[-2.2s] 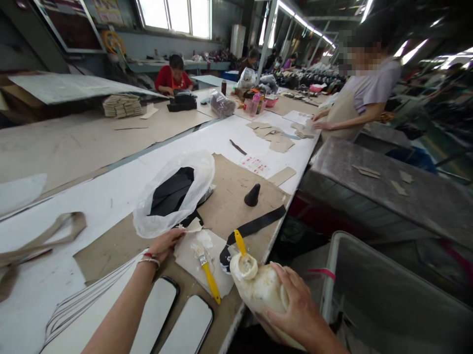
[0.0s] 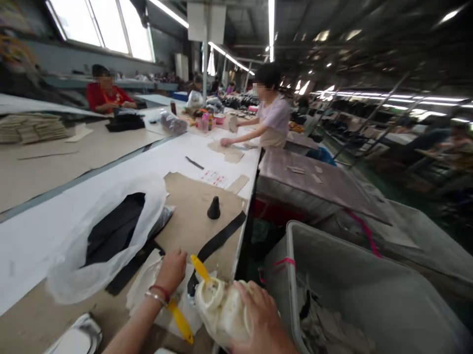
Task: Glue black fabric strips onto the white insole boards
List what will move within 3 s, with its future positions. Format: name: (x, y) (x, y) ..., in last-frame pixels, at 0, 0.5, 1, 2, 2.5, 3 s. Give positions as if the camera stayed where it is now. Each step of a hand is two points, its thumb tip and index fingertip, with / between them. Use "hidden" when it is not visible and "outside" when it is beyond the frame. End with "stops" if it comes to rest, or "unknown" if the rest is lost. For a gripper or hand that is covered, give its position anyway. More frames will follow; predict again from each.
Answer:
white plastic glue jug with yellow handle sticking out: (224, 313) (226, 318) (228, 320) (250, 328) (253, 324) (257, 323)
left hand: (181, 261)/(184, 264) (180, 260)/(182, 264) (170, 257)/(172, 260) unknown
right hand: (237, 339)/(236, 285) (237, 339)/(238, 288) (241, 337)/(239, 287) (265, 349)/(261, 297) (265, 341)/(265, 294) (268, 338)/(267, 290)

